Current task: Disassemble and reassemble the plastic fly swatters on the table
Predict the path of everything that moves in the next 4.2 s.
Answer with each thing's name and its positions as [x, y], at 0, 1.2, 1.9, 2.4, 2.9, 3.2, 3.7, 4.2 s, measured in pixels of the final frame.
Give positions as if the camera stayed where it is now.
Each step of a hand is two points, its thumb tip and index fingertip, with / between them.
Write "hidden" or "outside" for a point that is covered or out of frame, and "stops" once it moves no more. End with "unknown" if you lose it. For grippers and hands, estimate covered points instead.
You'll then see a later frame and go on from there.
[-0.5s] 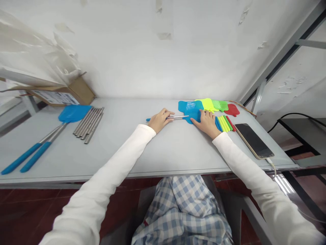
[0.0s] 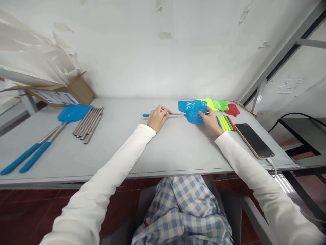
blue mesh fly swatter head: [196, 114] [200, 110] [201, 111] [201, 111] [202, 110] [204, 110] [202, 110] [198, 112]
right hand: [198, 111]/[201, 108] [203, 108]/[203, 106] [205, 108]/[206, 108] [205, 109]/[207, 109] [207, 109]/[209, 110] [209, 108]/[214, 111] [207, 106]/[211, 110] [198, 110]/[199, 103]

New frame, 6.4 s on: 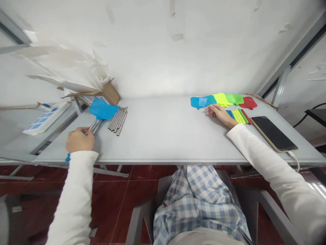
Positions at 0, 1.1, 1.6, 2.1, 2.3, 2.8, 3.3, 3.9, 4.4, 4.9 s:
blue mesh fly swatter head: [103, 109] [113, 112] [111, 113] [115, 112] stops
metal rod with blue handle: [83, 139] [98, 134] [100, 137] [102, 135] stops
silver metal rod: hidden hidden hidden hidden [126, 122] [132, 122] [170, 109] [180, 111] stops
blue plastic handle grip: hidden [229, 115] [229, 115] [229, 115] [229, 115] [225, 116] [221, 117] [203, 116] stops
left hand: [92, 130]/[91, 130] [106, 128]/[102, 127] [108, 137]/[103, 131] [107, 134]/[105, 126] [120, 130]/[117, 123] [132, 128]/[132, 123] [167, 115]/[172, 111] [185, 111]/[185, 109] [183, 111]/[183, 108] [184, 107]/[187, 107]
right hand: [209, 104]/[206, 110] [206, 107]/[204, 113] [205, 108]/[204, 114] [205, 108]/[203, 114] [206, 108]/[204, 114] [222, 104]/[221, 107] [215, 110]/[218, 108] [199, 118]/[198, 116] stops

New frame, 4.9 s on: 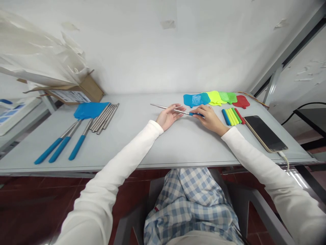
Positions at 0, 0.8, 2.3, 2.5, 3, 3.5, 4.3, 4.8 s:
silver metal rod: [170, 109] [172, 108] [176, 111] [175, 111] [176, 108] [179, 111] stops
blue plastic handle grip: [197, 115] [190, 116] [158, 115] [159, 116] [160, 116] stops
blue mesh fly swatter head: [194, 99] [194, 99] [194, 117] [195, 116] [204, 106] [210, 97] [208, 96] [210, 97]
left hand: [176, 106]/[180, 106] [182, 105]/[188, 112] [176, 113]/[174, 113] [176, 113]/[173, 112] [175, 110]/[173, 111] [178, 112]/[176, 113] stops
right hand: [193, 115]/[190, 113] [200, 104]/[196, 105] [188, 125]/[191, 112] [190, 122]/[191, 114] [216, 94]/[214, 103] [210, 100]/[215, 103] [202, 107]/[207, 103] [199, 108]/[201, 107]

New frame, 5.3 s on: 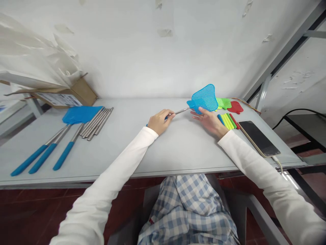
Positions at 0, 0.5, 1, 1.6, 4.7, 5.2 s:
silver metal rod: [174, 114] [171, 119] [171, 119] [171, 121] [121, 128] [121, 128]
blue plastic handle grip: [157, 121] [150, 121] [150, 122] hidden [111, 142] [111, 142]
blue mesh fly swatter head: [205, 99] [200, 114] [200, 114] [199, 114] [137, 108] [137, 108]
bunch of silver metal rods: [96, 122] [96, 122] [96, 122] [96, 122] hidden [171, 125]
right hand: [199, 108]/[196, 107] [202, 108]/[202, 107] [201, 109]/[202, 107] [203, 107]/[202, 107] [198, 117]/[194, 118] [196, 119]/[191, 119]

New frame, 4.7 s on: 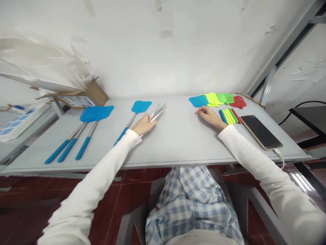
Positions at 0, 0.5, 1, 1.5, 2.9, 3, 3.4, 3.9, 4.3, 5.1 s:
silver metal rod: [129, 124] [129, 124] [128, 124] [103, 127] stops
blue plastic handle grip: [120, 137] [120, 137] [119, 136] hidden [99, 143] stops
blue mesh fly swatter head: [142, 106] [142, 106] [141, 107] [109, 111] stops
bunch of silver metal rods: hidden [171, 119] [181, 122] stops
silver metal rod: hidden hidden [191, 123] [191, 123] [195, 117] [195, 117] [195, 115] [194, 115] [192, 107] [174, 110]
blue plastic handle grip: [223, 117] [223, 117] [223, 117] [223, 117] [223, 117] [223, 117] [223, 117] [223, 117] [223, 117] [215, 113]
right hand: [200, 113]/[196, 114] [197, 115]/[193, 115] [185, 122]/[180, 115] [186, 121]/[182, 117] [195, 119]/[197, 119] [195, 118]/[197, 118] [195, 116]/[197, 116] [194, 115]/[195, 115] [192, 113]/[194, 112] [203, 105]/[203, 104]

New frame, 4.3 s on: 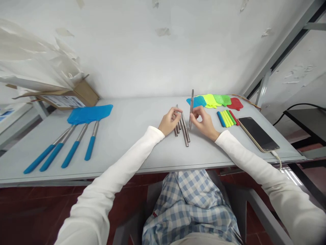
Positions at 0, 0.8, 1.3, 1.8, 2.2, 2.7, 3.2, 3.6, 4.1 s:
silver metal rod: [192, 109] [172, 112] [166, 110] [166, 111] [168, 112] [172, 115] [158, 106] [158, 99] [170, 105]
blue plastic handle grip: [221, 119] [213, 115] [208, 112] [203, 115] [196, 112] [190, 116] [177, 107] [162, 118] [159, 116]
left hand: [179, 115]/[180, 113] [186, 116]/[180, 114] [171, 107]/[173, 109] [170, 108]/[173, 109] [173, 109]/[175, 110] [182, 113]/[186, 111] [166, 100]/[174, 106] [163, 101]/[167, 109] [170, 108]/[170, 113]
right hand: [191, 115]/[193, 114] [202, 106]/[201, 106] [207, 113]/[204, 110] [199, 113]/[200, 113] [192, 113]/[190, 111] [186, 117]/[185, 115] [194, 105]/[194, 102] [192, 110]/[195, 105] [203, 102]/[199, 96]

